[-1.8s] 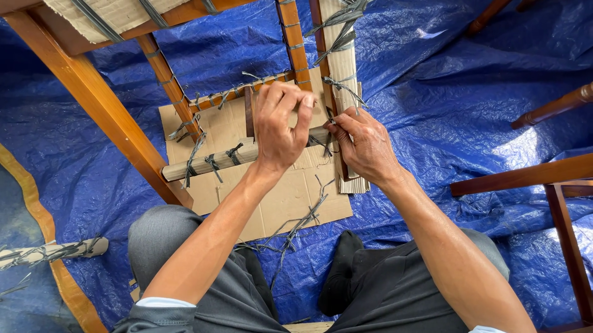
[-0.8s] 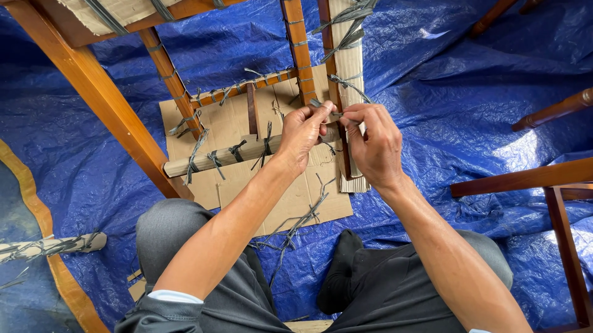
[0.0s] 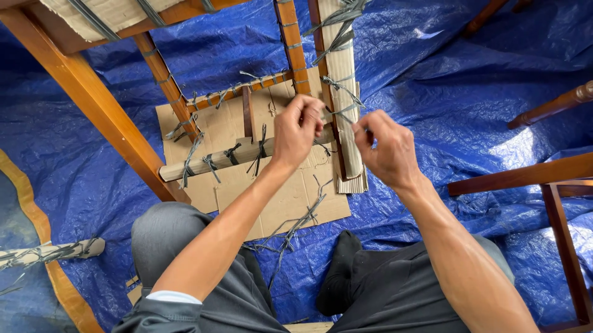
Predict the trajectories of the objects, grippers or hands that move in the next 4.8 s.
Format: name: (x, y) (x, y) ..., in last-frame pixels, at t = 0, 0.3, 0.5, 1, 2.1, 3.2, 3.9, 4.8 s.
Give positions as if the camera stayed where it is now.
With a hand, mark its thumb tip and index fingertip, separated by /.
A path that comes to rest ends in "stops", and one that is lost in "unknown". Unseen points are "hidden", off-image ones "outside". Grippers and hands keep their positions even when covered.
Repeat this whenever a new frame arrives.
left hand: (317, 101)/(324, 109) (338, 124)/(346, 115) (337, 119)/(339, 118) (326, 116)/(327, 111) (319, 108)/(332, 101) (335, 115)/(344, 112) (330, 118)/(331, 114) (285, 232)/(285, 225)
right hand: (357, 123)/(360, 130) (338, 122)/(341, 126) (344, 114)/(339, 114) (341, 113)/(335, 114) (335, 117)/(332, 120) (344, 112)/(351, 114) (358, 113)/(364, 116) (367, 114)/(372, 119)

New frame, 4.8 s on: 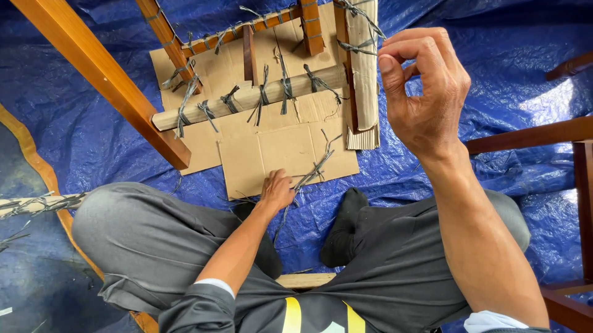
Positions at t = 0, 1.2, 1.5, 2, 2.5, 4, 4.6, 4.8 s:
gray plastic string: (307, 178) (317, 142) (333, 86) (430, 34) (388, 115) (394, 108) (339, 97) (340, 100)
left hand: (290, 191)/(290, 185) (296, 154)/(311, 147) (321, 120)/(333, 90) (337, 126)/(343, 111) (330, 100)/(336, 111) (335, 85)/(343, 82) (335, 100)/(338, 108) (335, 109)/(342, 115)
right hand: (378, 54)/(384, 59) (389, 57)/(383, 69) (339, 95)/(320, 101) (432, 42)/(426, 54) (371, 68)/(368, 80) (365, 71)/(353, 66) (377, 75)/(377, 81) (379, 77)/(379, 91)

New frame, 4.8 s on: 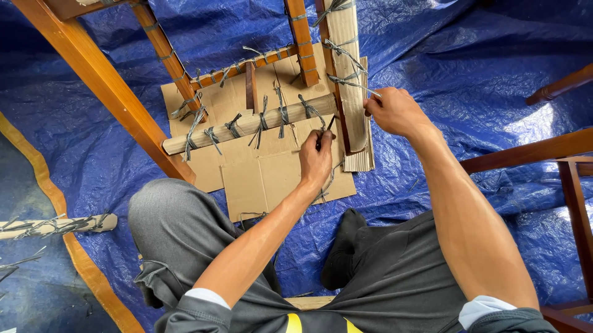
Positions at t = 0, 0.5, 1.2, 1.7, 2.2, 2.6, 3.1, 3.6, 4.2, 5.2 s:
gray plastic string: (331, 125) (368, 108) (350, 114) (345, 113) (349, 112) (342, 113) (344, 125) (338, 120) (342, 112) (351, 114)
left hand: (328, 133)/(334, 139) (349, 156)/(358, 166) (343, 110)/(341, 110) (352, 123)/(358, 106) (345, 116)/(351, 112) (340, 118)/(345, 107) (352, 131)/(349, 119) (332, 106)/(346, 94) (337, 120)/(348, 109) (329, 127)/(323, 136)
right hand: (367, 105)/(367, 116) (379, 108)/(381, 118) (359, 113)/(363, 127) (352, 114)/(357, 127) (377, 93)/(366, 100) (354, 113)/(355, 118) (347, 124)/(348, 125) (346, 124)/(354, 132) (351, 121)/(354, 119) (375, 110)/(383, 114)

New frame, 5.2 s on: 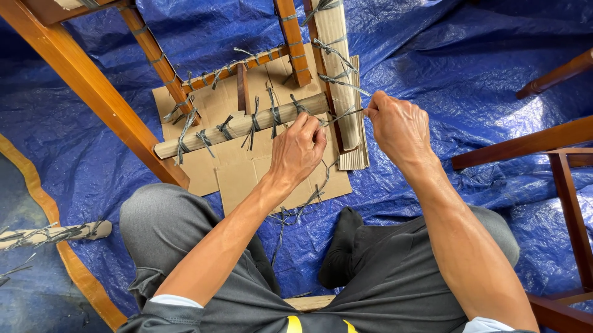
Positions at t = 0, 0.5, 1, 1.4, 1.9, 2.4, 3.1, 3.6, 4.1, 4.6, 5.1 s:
gray plastic string: (344, 115) (346, 116) (346, 116) (335, 120) (335, 114) (338, 115) (329, 118) (333, 124) (338, 119) (344, 122) (339, 118)
left hand: (322, 128)/(316, 137) (332, 116)/(326, 126) (337, 118)/(332, 120) (342, 126)/(344, 119) (336, 115)/(332, 117) (325, 121)/(324, 123) (333, 113)/(323, 127) (325, 115)/(333, 113) (338, 122)/(331, 121) (331, 116)/(335, 113) (325, 117)/(324, 117)
right hand: (368, 110)/(376, 114) (368, 120)/(374, 126) (357, 120)/(359, 126) (340, 121)/(342, 125) (342, 119)/(341, 116) (345, 112)/(343, 112) (336, 122)/(336, 123) (339, 126)/(338, 124) (343, 124)/(337, 113) (341, 120)/(342, 116) (347, 119)/(350, 118)

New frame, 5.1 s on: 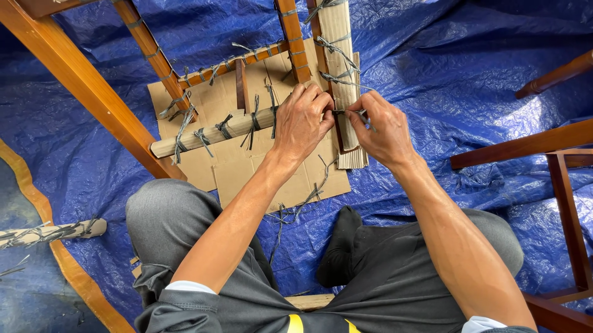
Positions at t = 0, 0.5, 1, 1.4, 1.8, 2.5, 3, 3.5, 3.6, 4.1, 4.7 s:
gray plastic string: hidden (317, 187) (317, 187) (317, 187) (320, 181) (386, 117) (363, 115) (359, 127) (358, 125) (325, 121) (326, 120)
left hand: (328, 111)/(327, 110) (311, 127)/(314, 124) (302, 223)/(302, 213) (312, 227)/(308, 210) (317, 192)/(321, 187) (320, 155)/(322, 144) (324, 128)/(327, 110) (329, 126)/(330, 130) (327, 125)/(327, 131) (320, 123)/(320, 134) (315, 126)/(317, 135)
right hand: (349, 113)/(353, 112) (382, 100)/(391, 94) (398, 101)/(403, 98) (401, 102)/(406, 102) (405, 100)/(409, 109) (411, 124)/(409, 135) (370, 121)/(367, 121) (357, 124)/(353, 123) (357, 118)/(354, 121) (361, 119)/(362, 131) (367, 131)/(368, 141)

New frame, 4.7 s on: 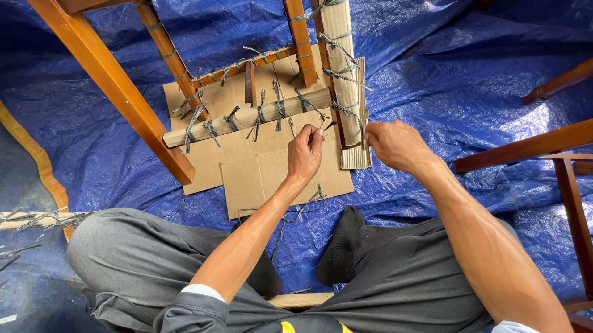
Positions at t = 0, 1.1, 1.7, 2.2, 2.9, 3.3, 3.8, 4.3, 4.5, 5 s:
gray plastic string: (331, 126) (339, 144) (339, 141) (336, 144) (327, 134) (333, 138) (336, 144) (333, 134) (336, 139) (344, 135)
left hand: (319, 131)/(322, 140) (340, 142)/(334, 150) (342, 140)/(339, 136) (343, 144)/(347, 138) (312, 143)/(312, 138) (337, 155)/(341, 150) (331, 130)/(341, 125) (334, 137)/(333, 143) (339, 133)/(338, 149) (328, 133)/(326, 141)
right hand: (372, 136)/(372, 146) (382, 160)/(384, 169) (366, 143)/(364, 156) (347, 137)/(353, 144) (348, 136)/(349, 140) (344, 137)/(345, 138) (343, 139)/(342, 140) (348, 140)/(347, 141) (347, 143)/(349, 142) (359, 137)/(364, 142)

